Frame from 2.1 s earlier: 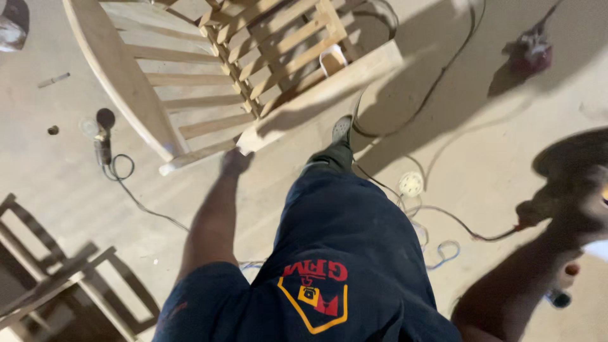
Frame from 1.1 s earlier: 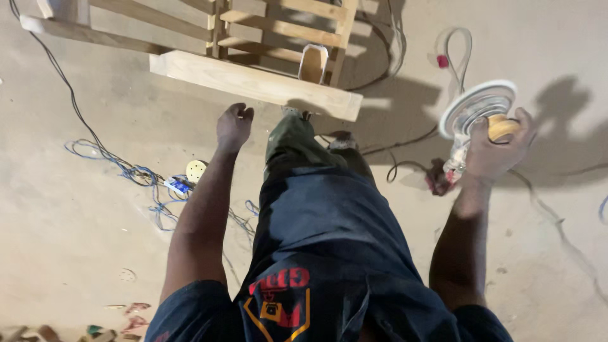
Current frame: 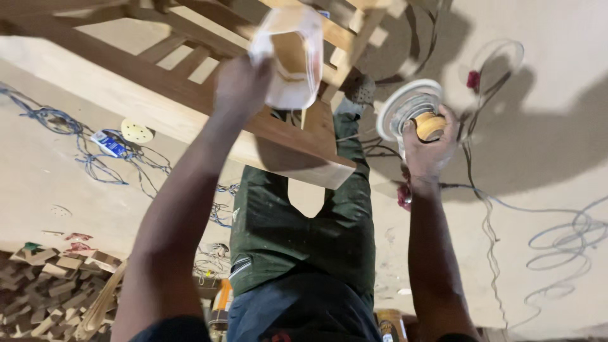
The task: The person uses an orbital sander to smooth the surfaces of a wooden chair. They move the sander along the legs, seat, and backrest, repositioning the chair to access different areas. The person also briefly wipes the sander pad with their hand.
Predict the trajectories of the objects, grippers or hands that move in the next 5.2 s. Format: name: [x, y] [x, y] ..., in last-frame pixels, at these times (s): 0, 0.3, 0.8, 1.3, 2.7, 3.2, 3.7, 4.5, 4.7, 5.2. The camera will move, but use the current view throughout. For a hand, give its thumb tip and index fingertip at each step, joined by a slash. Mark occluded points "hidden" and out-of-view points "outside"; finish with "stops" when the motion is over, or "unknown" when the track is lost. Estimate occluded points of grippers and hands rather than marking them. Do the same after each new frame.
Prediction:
orbital sander with yellow top: [415, 116] [397, 87] [367, 60] [365, 51] outside outside outside [316, 17] [334, 32] [332, 27]
cut-open white plastic container: [288, 57] [90, 183] [226, 97] [228, 85] hidden hidden hidden [182, 64] stops
left hand: [264, 64]/[254, 72] [126, 206]/[116, 200] [229, 120]/[235, 123] [219, 129]/[227, 133] [64, 31]/[11, 64] [36, 15]/outside [30, 11]/outside [42, 36]/[4, 63] [58, 46]/[36, 78] [62, 55]/[70, 79]
right hand: [409, 123]/[440, 104] [390, 97]/[416, 72] [367, 75]/[379, 46] [363, 69]/[377, 39] outside unknown

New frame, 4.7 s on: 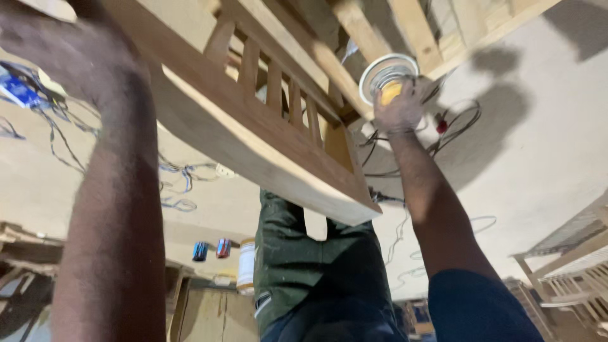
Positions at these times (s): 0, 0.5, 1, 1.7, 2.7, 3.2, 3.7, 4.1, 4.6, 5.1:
orbital sander with yellow top: [389, 82] [386, 74] [397, 110] [302, 38] hidden hidden [294, 31] [364, 99] [401, 114] [440, 55]
left hand: outside [62, 1]/[47, 25] [72, 7]/[83, 33] [84, 9]/[44, 30] [109, 3]/[23, 35] [116, 5]/[31, 33] [124, 15]/[51, 45] [112, 30]/[55, 45] [109, 28]/[85, 48] [104, 21]/[109, 50]
right hand: [372, 86]/[404, 67] [370, 79]/[407, 62] [381, 111]/[412, 94] [299, 52]/[316, 9] unknown

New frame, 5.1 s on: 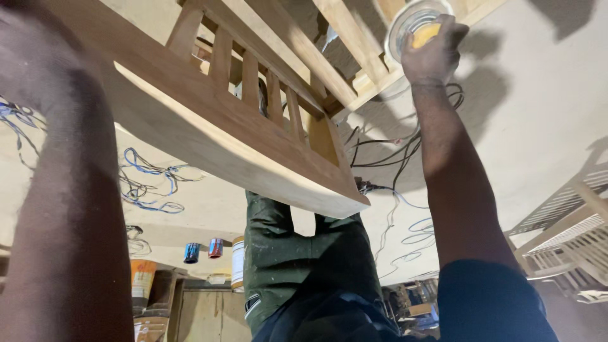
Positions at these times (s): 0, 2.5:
orbital sander with yellow top: [419, 28] outside
left hand: outside/[30, 32] outside
right hand: [404, 31]/[441, 10] outside

